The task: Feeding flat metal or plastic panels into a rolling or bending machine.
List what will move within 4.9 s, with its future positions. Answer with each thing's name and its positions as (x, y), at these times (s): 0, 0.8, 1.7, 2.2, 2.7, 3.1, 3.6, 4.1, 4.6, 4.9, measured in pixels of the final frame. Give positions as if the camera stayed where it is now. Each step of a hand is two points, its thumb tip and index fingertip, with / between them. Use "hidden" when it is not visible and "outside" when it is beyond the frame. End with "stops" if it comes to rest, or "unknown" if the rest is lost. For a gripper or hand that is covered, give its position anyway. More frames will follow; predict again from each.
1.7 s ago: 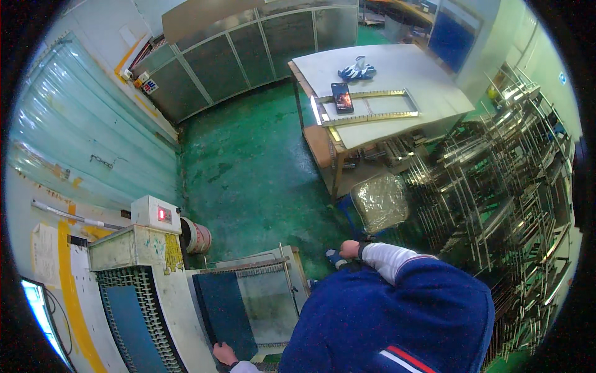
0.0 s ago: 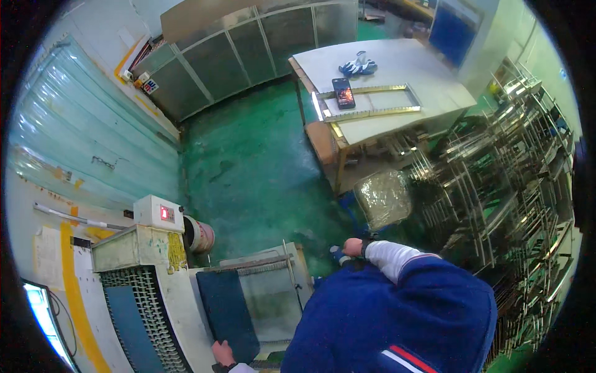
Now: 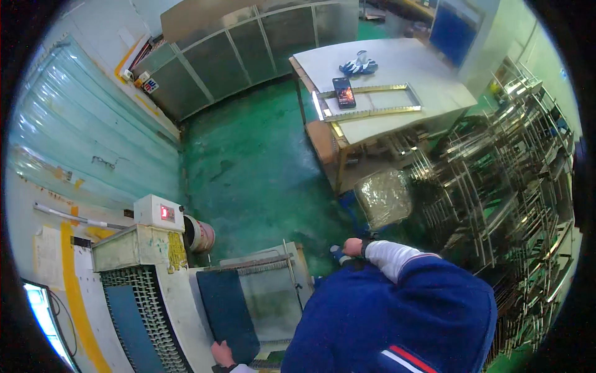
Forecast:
blue flat panel: (227, 313) (162, 338) (141, 372) (124, 369) (125, 362) (127, 361) (124, 362) (128, 361) (138, 335) (138, 335)
left hand: (225, 343)/(218, 345) outside (215, 369)/(213, 364) (191, 338)/(193, 332) (186, 334)/(187, 327) (185, 335)/(185, 328) (181, 335)/(180, 327) (178, 337)/(177, 330) (206, 325)/(209, 326) (218, 326)/(211, 326)
right hand: (344, 253)/(349, 253) (335, 254)/(336, 250) (334, 245)/(334, 245) (338, 241)/(342, 241) (341, 243)/(345, 242) (348, 244)/(348, 242) (346, 244)/(349, 244) (351, 245)/(351, 244) (340, 248)/(345, 247) (340, 248)/(344, 248)

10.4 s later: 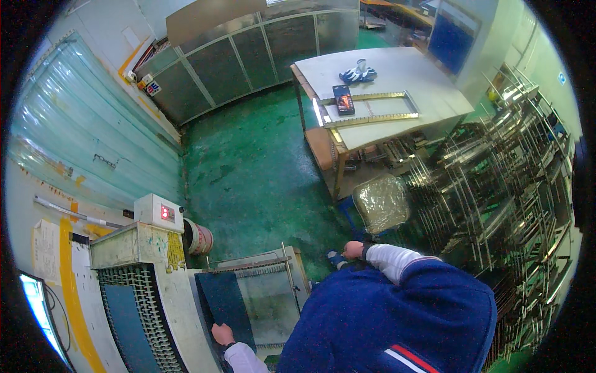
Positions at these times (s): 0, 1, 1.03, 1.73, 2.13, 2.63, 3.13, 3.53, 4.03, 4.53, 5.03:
blue flat panel: (224, 311) (224, 310) (224, 310) (224, 310) (224, 309) (197, 324) (173, 352) (169, 356) (149, 353) (149, 340) (152, 341)
left hand: (223, 326)/(219, 327) (223, 325)/(219, 326) (223, 326)/(219, 326) (222, 326)/(218, 326) (220, 325)/(214, 326) (181, 357)/(173, 358) outside outside (183, 358)/(185, 350) (181, 355)/(181, 348) (178, 356)/(181, 348)
right hand: (342, 256)/(349, 255) (345, 255)/(350, 254) (345, 255)/(349, 254) (345, 256)/(349, 255) (344, 255)/(348, 255) (337, 256)/(341, 255) (330, 255)/(335, 252) (330, 254)/(331, 251) (342, 250)/(345, 248) (341, 254)/(346, 251) (337, 257)/(342, 255)

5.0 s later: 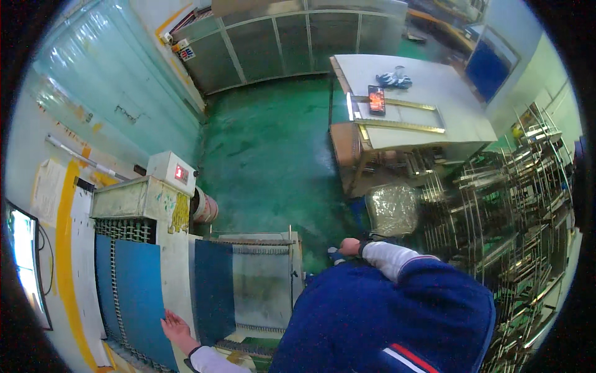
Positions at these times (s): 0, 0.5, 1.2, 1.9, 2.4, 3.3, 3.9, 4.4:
blue flat panel: (140, 298) (125, 294) stops
blue flat panel: (214, 289) (214, 289) (216, 284) (216, 284) (214, 284) (216, 284) (213, 287) (193, 295)
left hand: (160, 320)/(165, 313) (189, 306)/(187, 306) (206, 305)/(201, 305) (207, 303)/(202, 304) (206, 303)/(200, 302) (209, 303)/(202, 302) (207, 305)/(200, 305) (182, 320)/(178, 320)

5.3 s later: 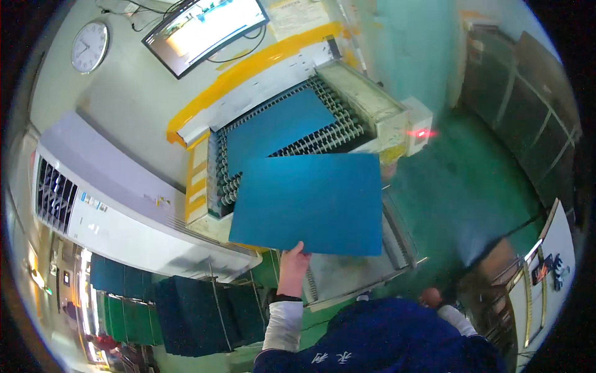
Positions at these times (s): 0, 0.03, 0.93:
blue flat panel: (309, 203) (306, 206) (295, 178)
left hand: (296, 243)/(291, 235) (299, 244)/(294, 237) (306, 206)/(308, 203)

